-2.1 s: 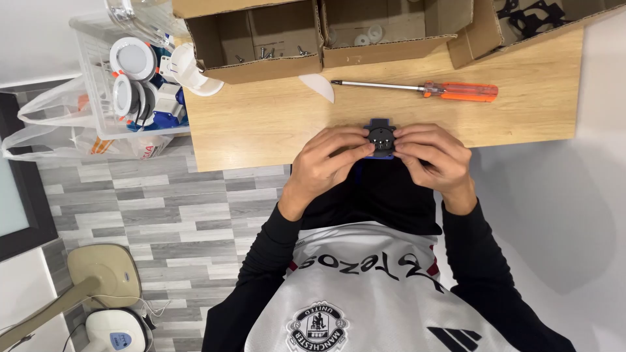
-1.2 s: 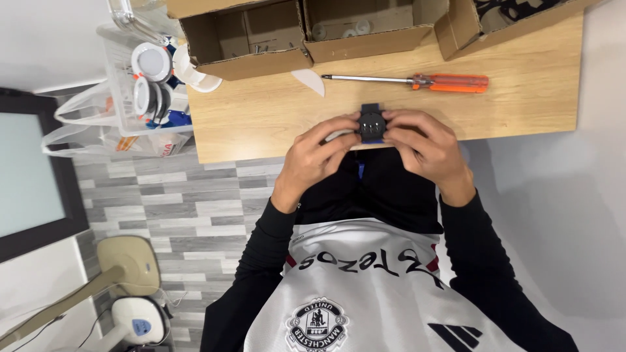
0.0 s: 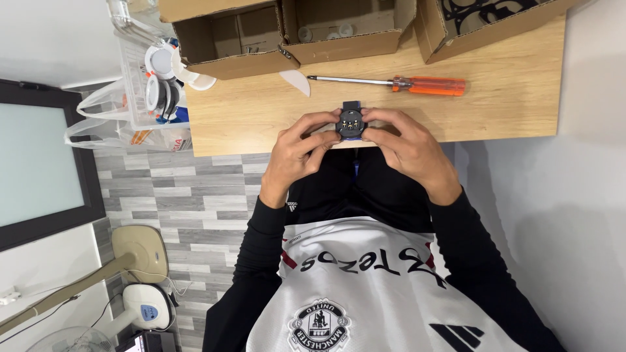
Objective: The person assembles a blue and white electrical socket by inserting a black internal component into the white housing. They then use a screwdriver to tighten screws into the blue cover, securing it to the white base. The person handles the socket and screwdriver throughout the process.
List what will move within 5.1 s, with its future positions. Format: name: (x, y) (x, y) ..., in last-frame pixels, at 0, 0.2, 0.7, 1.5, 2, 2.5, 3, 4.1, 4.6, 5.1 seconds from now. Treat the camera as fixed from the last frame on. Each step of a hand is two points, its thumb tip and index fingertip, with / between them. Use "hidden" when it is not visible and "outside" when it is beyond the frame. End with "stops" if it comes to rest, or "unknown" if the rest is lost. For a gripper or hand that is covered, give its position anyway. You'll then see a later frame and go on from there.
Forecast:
blue socket cover with black insert: (351, 122) (350, 121) (346, 121) (345, 123) (339, 125) (334, 124) (336, 127) (318, 105) (320, 99) (310, 101)
left hand: (338, 137)/(342, 139) (338, 137)/(343, 138) (349, 145)/(329, 113) (348, 141)/(328, 111) (342, 143)/(325, 113) (338, 141)/(321, 112) (339, 141)/(323, 117) (310, 104)/(302, 108) (308, 100)/(305, 100) (312, 118)/(290, 93)
right hand: (367, 133)/(354, 132) (368, 133)/(356, 133) (365, 133)/(357, 132) (360, 134)/(358, 139) (374, 120)/(373, 112) (364, 113)/(360, 110) (351, 121)/(354, 114) unknown

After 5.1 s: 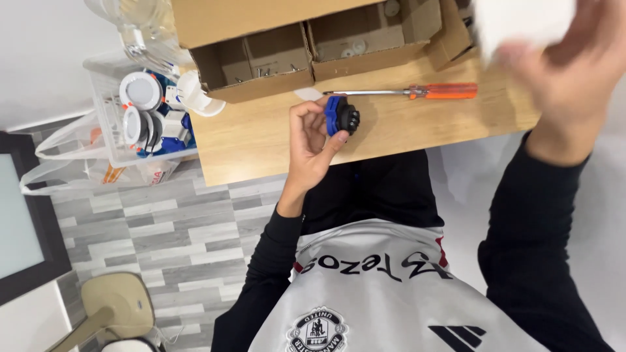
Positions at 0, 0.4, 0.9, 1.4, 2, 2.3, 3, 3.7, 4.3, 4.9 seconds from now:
blue socket cover with black insert: (341, 116) (322, 145) (362, 144) (369, 145) (374, 146) (371, 147) (367, 145) (358, 135) (361, 133) (359, 126)
white socket housing: (523, 24) (389, 129) (373, 136) (364, 142) (364, 128) (367, 125) (363, 124) (355, 137) (357, 136) (358, 131)
left hand: (344, 133)/(322, 111) (338, 167)/(316, 129) (376, 168)/(365, 126) (381, 167)/(376, 126) (379, 162)/(358, 103) (376, 161)/(360, 108) (374, 164)/(359, 108) (371, 154)/(356, 113) (373, 153)/(357, 111) (365, 148)/(349, 99)
right hand: (491, 65)/outside (387, 155)/(403, 102) (367, 157)/(370, 110) (373, 161)/(375, 113) (363, 157)/(372, 117) (379, 164)/(379, 98) (378, 152)/(377, 100) (360, 53)/(363, 52) (339, 24)/(367, 52) (356, 48)/(359, 52)

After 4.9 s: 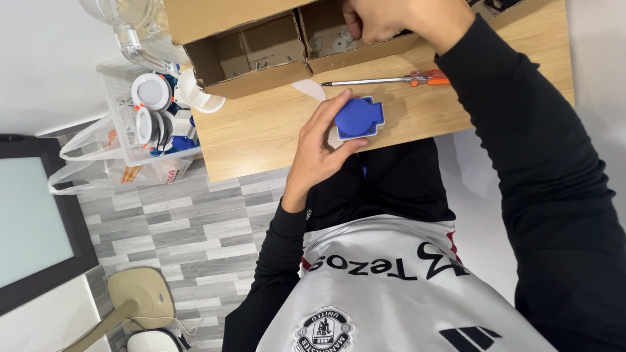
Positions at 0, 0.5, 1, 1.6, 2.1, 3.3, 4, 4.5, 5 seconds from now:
blue socket cover with black insert: (358, 117) (346, 114) (348, 132) (347, 141) (353, 147) (370, 159) (365, 122) stops
white socket housing: (357, 122) (348, 117) (341, 107) (343, 117) (349, 123) (366, 133) (353, 127) (357, 130) (358, 125)
orange-handled screwdriver: (406, 79) (406, 79) (406, 79) (406, 79) (406, 79) (406, 79) (402, 83) (483, 86) (419, 67)
small white rubber grommet: hidden (359, 20) (393, 99) (382, 117) (379, 126) hidden hidden hidden hidden
left hand: (366, 140)/(347, 90) (337, 128)/(345, 102) (351, 150)/(327, 95) (349, 157)/(337, 105) (350, 163)/(344, 111) (372, 176)/(369, 123) (376, 144)/(361, 98) (369, 145)/(351, 101) (361, 132)/(350, 99)
right hand: (358, 38)/(361, 41) (362, 27)/(352, 24) (391, 111)/(391, 90) (382, 123)/(382, 110) (380, 129)/(378, 121) (396, 133)/(392, 127) (438, 93)/(444, 72) (567, 90)/(542, 69) (377, 107)/(374, 90)

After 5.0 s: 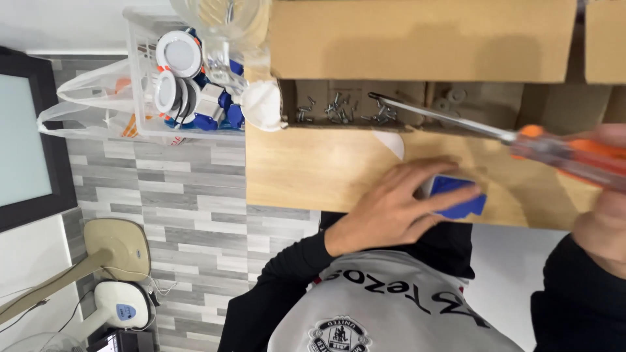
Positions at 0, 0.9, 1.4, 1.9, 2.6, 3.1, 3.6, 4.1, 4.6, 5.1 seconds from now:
white socket housing: (441, 192) (446, 194) (443, 191) (443, 191) (443, 191) (443, 191) (443, 191) (447, 194) (448, 199) (451, 202)
orange-handled screwdriver: (518, 140) (446, 100) (539, 141) (619, 240) outside outside outside outside outside outside
small metal screw: hidden hidden (375, 85) (419, 113) (427, 185) (423, 207) (434, 214) (487, 261) (515, 263) (547, 296)
left hand: (450, 209)/(468, 188) (466, 218)/(481, 186) (442, 222)/(444, 181) (384, 194)/(378, 167) (411, 181)/(405, 157) (421, 203)/(424, 199) (426, 211)/(428, 216) (480, 248)/(492, 209) (455, 231)/(487, 207) (464, 245)/(490, 213)
right hand: (446, 157)/(446, 135) (502, 151)/(497, 114) (618, 164)/(614, 137) (616, 193)/outside outside outside outside outside outside outside

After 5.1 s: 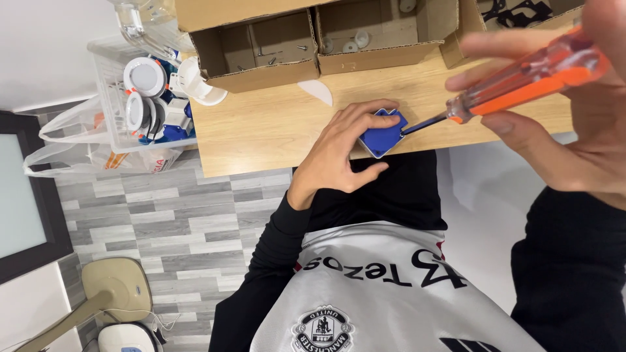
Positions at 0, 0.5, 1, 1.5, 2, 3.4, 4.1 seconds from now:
small metal screw: (401, 134) (405, 134) (409, 133) (414, 135) (414, 134) (420, 134) hidden
right hand: (488, 116)/outside (435, 118)/(546, 9) (458, 120)/(531, 10) (475, 115)/(527, 24) (463, 125)/(515, 32) (478, 119)/(491, 44) (413, 141)/(471, 60)

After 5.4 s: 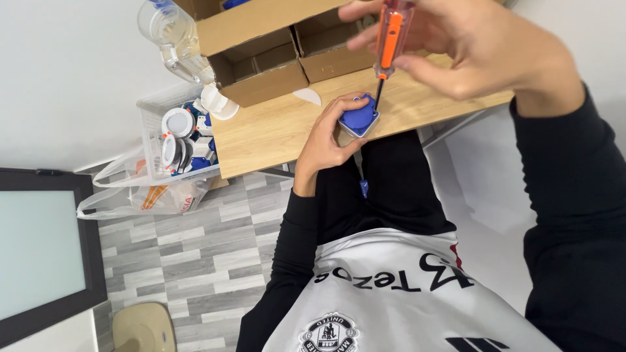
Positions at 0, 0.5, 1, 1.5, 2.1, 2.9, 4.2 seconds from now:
white socket housing: (358, 124) (354, 125) (354, 124) (349, 123) (352, 129) (345, 113) (345, 129)
orange-handled screwdriver: (386, 61) (381, 49) (377, 64) (366, 54) (394, 13) (297, 43) (416, 146)
left hand: (364, 138)/(366, 103) (362, 139)/(362, 104) (363, 138)/(361, 102) (366, 134)/(356, 99) (370, 141)/(359, 105) (366, 124)/(355, 93) (308, 162)/(308, 151)
right hand: (392, 59)/(357, 18) (360, 61)/(377, 26) (388, 59)/(355, 37) (344, 62)/(368, 6) outside (320, 53)/(321, 16) (472, 139)/(498, 125)

